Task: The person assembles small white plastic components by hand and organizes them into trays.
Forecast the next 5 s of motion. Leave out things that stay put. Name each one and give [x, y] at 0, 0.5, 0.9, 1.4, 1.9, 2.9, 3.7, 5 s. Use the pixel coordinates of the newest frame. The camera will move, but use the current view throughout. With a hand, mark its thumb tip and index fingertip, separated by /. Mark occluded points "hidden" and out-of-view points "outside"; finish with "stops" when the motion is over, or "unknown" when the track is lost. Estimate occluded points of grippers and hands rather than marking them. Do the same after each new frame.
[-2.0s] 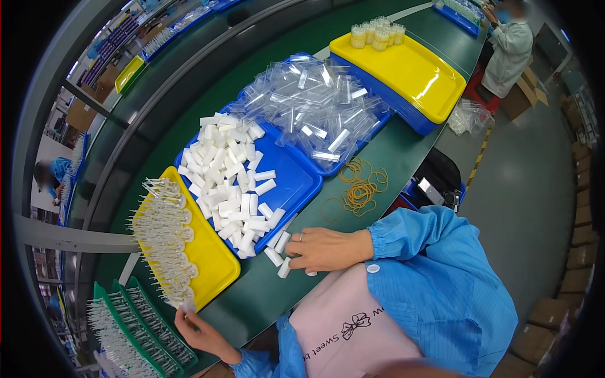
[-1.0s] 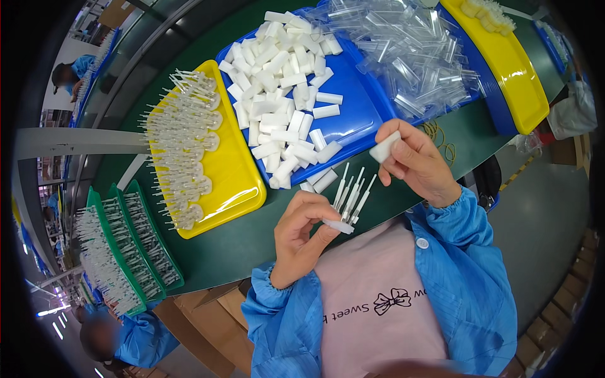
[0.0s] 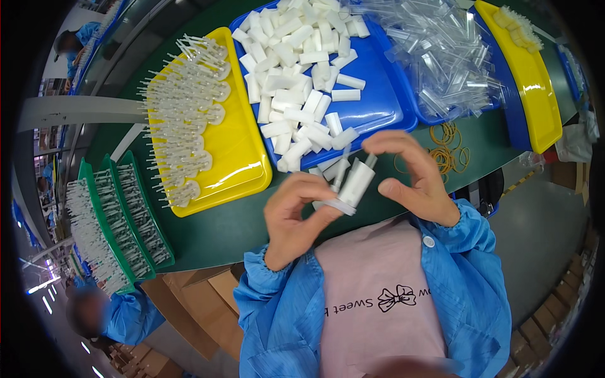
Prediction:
white plastic pronged holder: [344, 192] [283, 183] [272, 189] [268, 211] [271, 210] [338, 222] [333, 224] [276, 202]
white foam piece: [356, 183] [284, 168] [270, 176] [264, 196] [270, 197] [349, 221] [344, 224] hidden
white foam piece: hidden hidden [345, 164] [345, 164] [337, 165] [370, 189] [355, 207] [278, 193]
white foam piece: [334, 170] [334, 170] [334, 170] [334, 170] [334, 170] [334, 170] [334, 170] [325, 189]
left hand: [339, 210]/[333, 197] [278, 198]/[263, 189] [269, 208]/[253, 197] [265, 228]/[249, 216] [267, 228]/[251, 217] [325, 236]/[334, 229] [320, 243]/[333, 232] [267, 219]/[259, 206]
right hand: [377, 186]/[374, 164] [385, 176]/[364, 160] [391, 189]/[371, 175] [364, 175]/[356, 157] [355, 174]/[345, 163] [374, 174]/[368, 169] [359, 189]/[363, 187] [337, 192]/[333, 183]

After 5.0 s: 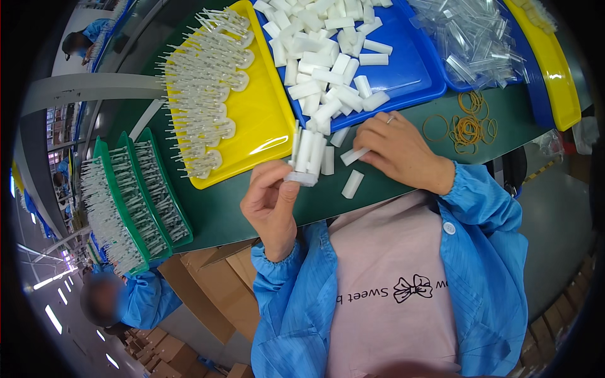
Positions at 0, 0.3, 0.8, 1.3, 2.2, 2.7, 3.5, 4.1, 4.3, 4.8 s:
white plastic pronged holder: [304, 164] [345, 185] [355, 186] [365, 181] [308, 171] [365, 172] [373, 176] [370, 181] [346, 171] [321, 179]
white foam piece: [307, 151] [351, 178] [365, 182] hidden hidden hidden hidden hidden hidden hidden
white foam piece: [354, 155] [371, 137] [368, 135] [377, 170] [310, 164] [376, 171] [386, 173] hidden hidden hidden
white foam piece: [339, 136] [339, 136] [339, 136] [339, 136] [362, 156] [388, 104] [386, 132] [371, 173] [347, 163] hidden
white foam piece: [353, 183] [353, 183] [353, 183] [353, 183] [353, 183] hidden hidden hidden hidden [358, 150]
left hand: [294, 183]/[285, 169] [328, 200]/[328, 190] [337, 202]/[341, 191] [356, 201]/[368, 194] [297, 191]/[292, 178] [345, 204]/[364, 187] [352, 204]/[377, 189] [353, 193]/[346, 177] [329, 187]/[321, 175] [302, 195]/[300, 187]
right hand: [366, 158]/[362, 148] [382, 142]/[379, 128] [384, 138]/[380, 128] [385, 160]/[377, 148] [370, 154]/[367, 153] [395, 102]/[376, 78] [391, 116]/[373, 116] [383, 170]/[383, 160] [378, 140]/[375, 126] [370, 159]/[364, 151]

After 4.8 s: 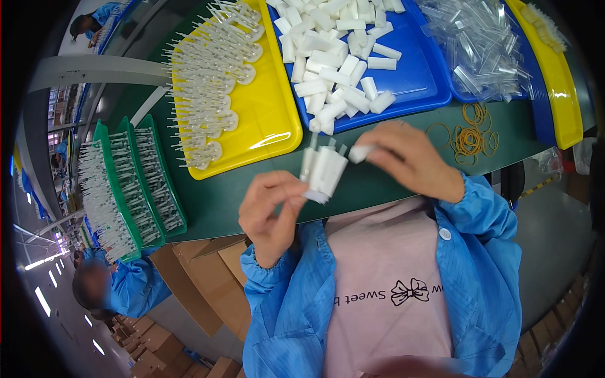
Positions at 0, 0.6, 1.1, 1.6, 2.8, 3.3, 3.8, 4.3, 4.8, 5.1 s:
white plastic pronged holder: [321, 178] [363, 185] [367, 178] [374, 175] [315, 152] [319, 151] [333, 146] [376, 166] [374, 171] [373, 172]
white foam piece: [360, 152] [384, 130] [378, 163] hidden hidden hidden hidden hidden hidden hidden
clear plastic sleeve: hidden hidden hidden hidden [464, 102] [465, 107] [466, 100] [437, 162] [433, 165] [421, 164]
left hand: [301, 193]/[299, 184] [348, 217]/[363, 205] [353, 209]/[372, 197] [388, 214]/[361, 139] [309, 167]/[303, 129] [308, 164]/[305, 128] [314, 158]/[322, 124] [374, 193]/[361, 146] [375, 198]/[361, 147] [375, 199]/[357, 151]
right hand: [371, 162]/[365, 154] [388, 119]/[374, 113] [381, 153]/[385, 148] [386, 180]/[390, 164] [460, 116]/[462, 103] [462, 121]/[460, 96] [454, 111]/[463, 87] [456, 170]/[449, 143] [437, 182]/[457, 131] [416, 181]/[435, 144]

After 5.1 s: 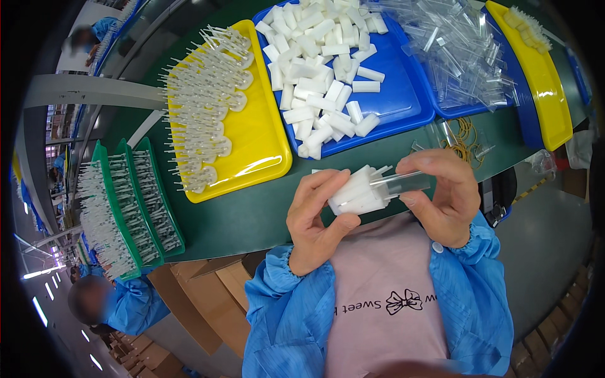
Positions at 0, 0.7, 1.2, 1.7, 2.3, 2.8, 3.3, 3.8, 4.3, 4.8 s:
white plastic pronged holder: [358, 193] [357, 196] [348, 189] [352, 182] [349, 181] [347, 177] [354, 170] [357, 174] [366, 179] [363, 171]
clear plastic sleeve: [402, 184] [394, 191] [387, 184] [386, 174] [377, 170] [380, 165] [394, 158] [393, 169] [382, 186] [376, 181]
left hand: [361, 218]/[343, 174] [356, 212]/[350, 188] [350, 202]/[343, 182] [354, 198]/[357, 180] [352, 193]/[349, 177] [351, 191]/[329, 168] [338, 189]/[326, 159] [343, 195]/[331, 163] [356, 206]/[339, 175] [345, 197]/[333, 167]
right hand: [399, 200]/[414, 165] [393, 206]/[402, 174] [397, 193]/[402, 160] [401, 167]/[398, 155] [392, 164]/[392, 153] [394, 158]/[393, 150] [402, 156]/[403, 143] [412, 167]/[414, 156] [403, 178]/[407, 170] [411, 171]/[408, 154]

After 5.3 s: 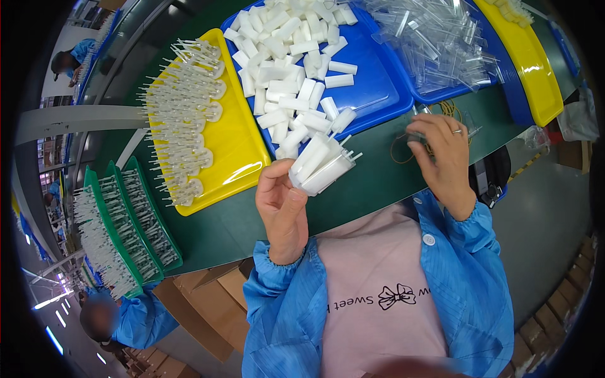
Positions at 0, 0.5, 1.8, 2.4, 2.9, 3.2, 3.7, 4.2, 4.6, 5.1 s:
white plastic pronged holder: [319, 165] [346, 178] [359, 185] [351, 176] [338, 175] [333, 167] [334, 166] [348, 172] [335, 167] [316, 163]
clear plastic sleeve: [330, 173] [358, 188] hidden hidden hidden hidden hidden hidden hidden hidden
clear plastic sleeve: [416, 138] [417, 150] [373, 166] [383, 161] [372, 154] [368, 153] [374, 159] [358, 179] [349, 177] [329, 171]
left hand: [295, 193]/[288, 161] [338, 210]/[314, 183] [344, 213]/[346, 178] [345, 209]/[355, 179] [328, 207]/[328, 179] [324, 193]/[303, 162] [324, 195]/[302, 161] [344, 204]/[321, 170] [328, 201]/[299, 172] [302, 196]/[281, 166]
right hand: [417, 143]/[414, 131] [429, 143]/[415, 118] [376, 153]/[378, 121] [379, 156]/[381, 128] [388, 153]/[376, 129] [387, 148]/[385, 129] [386, 161]/[389, 143] [373, 180]/[378, 165] [394, 163]/[390, 133] [436, 130]/[442, 117]

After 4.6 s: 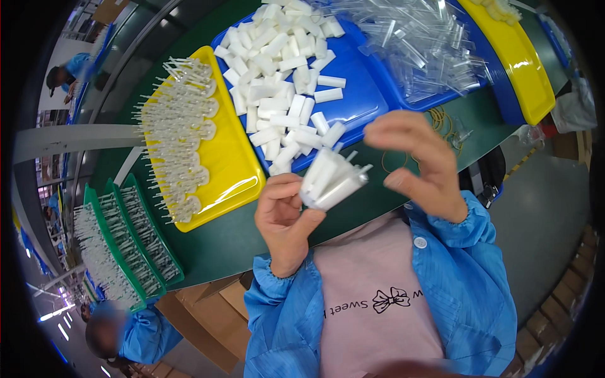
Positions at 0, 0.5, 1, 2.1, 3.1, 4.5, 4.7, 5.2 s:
white plastic pronged holder: [329, 180] [310, 177] [350, 186] [369, 190] [361, 181] [342, 178] stops
clear plastic sleeve: [342, 190] [322, 184] [364, 195] hidden hidden hidden hidden hidden
clear plastic sleeve: hidden [432, 131] [420, 154] [394, 164] [394, 169] [373, 171] stops
left hand: [322, 213]/[294, 187] [298, 209]/[276, 180] [345, 218]/[320, 185] [360, 219]/[359, 182] [355, 215]/[322, 159] [341, 192]/[342, 186] [339, 191]/[341, 184] [336, 191]/[337, 184]
right hand: [386, 176]/[380, 147] [429, 138]/[434, 125] [427, 153]/[423, 138] [394, 167]/[395, 136] [401, 171]/[404, 142] [392, 162]/[387, 149] [391, 153]/[383, 148] [394, 157]/[392, 148]

